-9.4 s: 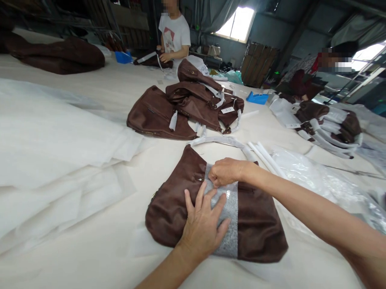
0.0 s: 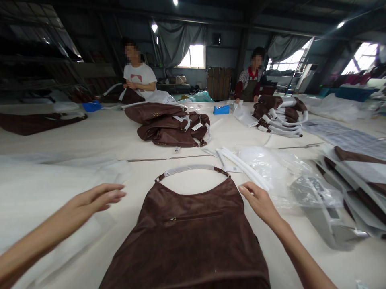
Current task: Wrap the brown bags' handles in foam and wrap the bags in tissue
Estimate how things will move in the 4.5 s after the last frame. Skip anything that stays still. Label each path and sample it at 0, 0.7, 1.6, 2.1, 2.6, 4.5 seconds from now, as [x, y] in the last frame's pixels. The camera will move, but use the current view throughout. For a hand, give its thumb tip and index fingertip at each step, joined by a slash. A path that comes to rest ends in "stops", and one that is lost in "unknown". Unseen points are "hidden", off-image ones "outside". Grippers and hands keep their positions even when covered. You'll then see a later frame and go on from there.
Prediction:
brown shoulder bag with front zipper: [188, 241] [195, 225] [185, 236] [178, 220] [168, 199] [139, 233]
left hand: [127, 186]/[134, 190] [218, 177]/[225, 168] unknown
right hand: [241, 187]/[239, 194] [231, 169]/[229, 172] [261, 223]/[255, 223] unknown

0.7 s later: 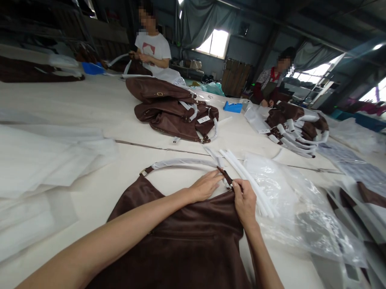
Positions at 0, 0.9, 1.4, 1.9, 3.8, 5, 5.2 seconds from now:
brown shoulder bag with front zipper: [178, 241] [162, 257] [156, 243] [146, 222] [80, 284] outside [114, 279]
small white foam sheet: hidden hidden hidden hidden hidden [226, 224] [221, 231]
right hand: [236, 183]/[232, 185] [262, 266]/[252, 258] unknown

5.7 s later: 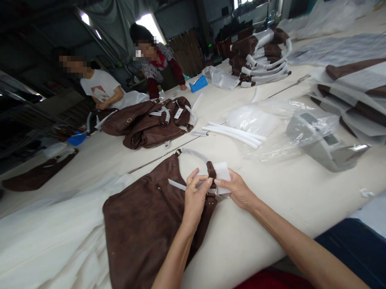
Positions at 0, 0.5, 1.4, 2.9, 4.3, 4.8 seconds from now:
small white foam sheet: [217, 177] [214, 181] [215, 185] [211, 189] hidden hidden
left hand: [211, 179]/[210, 180] [206, 176]/[207, 180] [217, 185]/[211, 180] [214, 187]/[218, 187] unknown
right hand: [217, 179]/[215, 172] [217, 182]/[217, 174] [229, 184]/[222, 185] [213, 190]/[211, 194] unknown

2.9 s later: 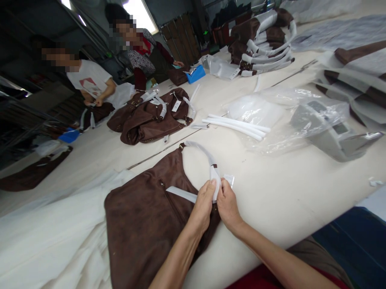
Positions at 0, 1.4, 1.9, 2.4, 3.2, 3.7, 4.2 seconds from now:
brown shoulder bag with front zipper: [154, 221] hidden hidden [151, 245] [173, 180] [181, 178] [145, 240]
small white foam sheet: [215, 183] hidden hidden [228, 193] [230, 186] [231, 187] [226, 194]
piece of clear tape: hidden hidden hidden hidden [347, 127] outside hidden

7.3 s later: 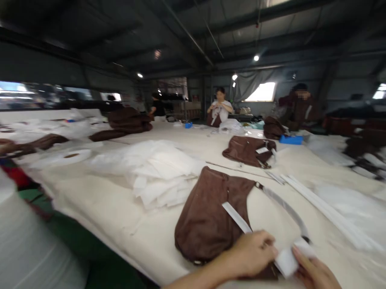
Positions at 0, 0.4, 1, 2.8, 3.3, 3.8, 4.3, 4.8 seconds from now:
brown shoulder bag with front zipper: [214, 215] [238, 239] [241, 215] [237, 191] [232, 222] [233, 201] [233, 207] [233, 207]
small white foam sheet: [294, 257] outside [337, 288] stops
small white foam sheet: hidden hidden hidden outside [359, 262] [308, 224] [279, 201] [275, 198]
left hand: [280, 253]/[277, 247] [235, 204]/[234, 205] [281, 191]/[277, 185] [273, 200]/[270, 202] [273, 194]/[272, 194] [273, 194]/[272, 197] [273, 194]/[268, 193] [274, 197]/[272, 198]
right hand: [287, 244]/[279, 238] [352, 284]/outside [276, 260]/[278, 238] outside [376, 252]/[374, 253] unknown

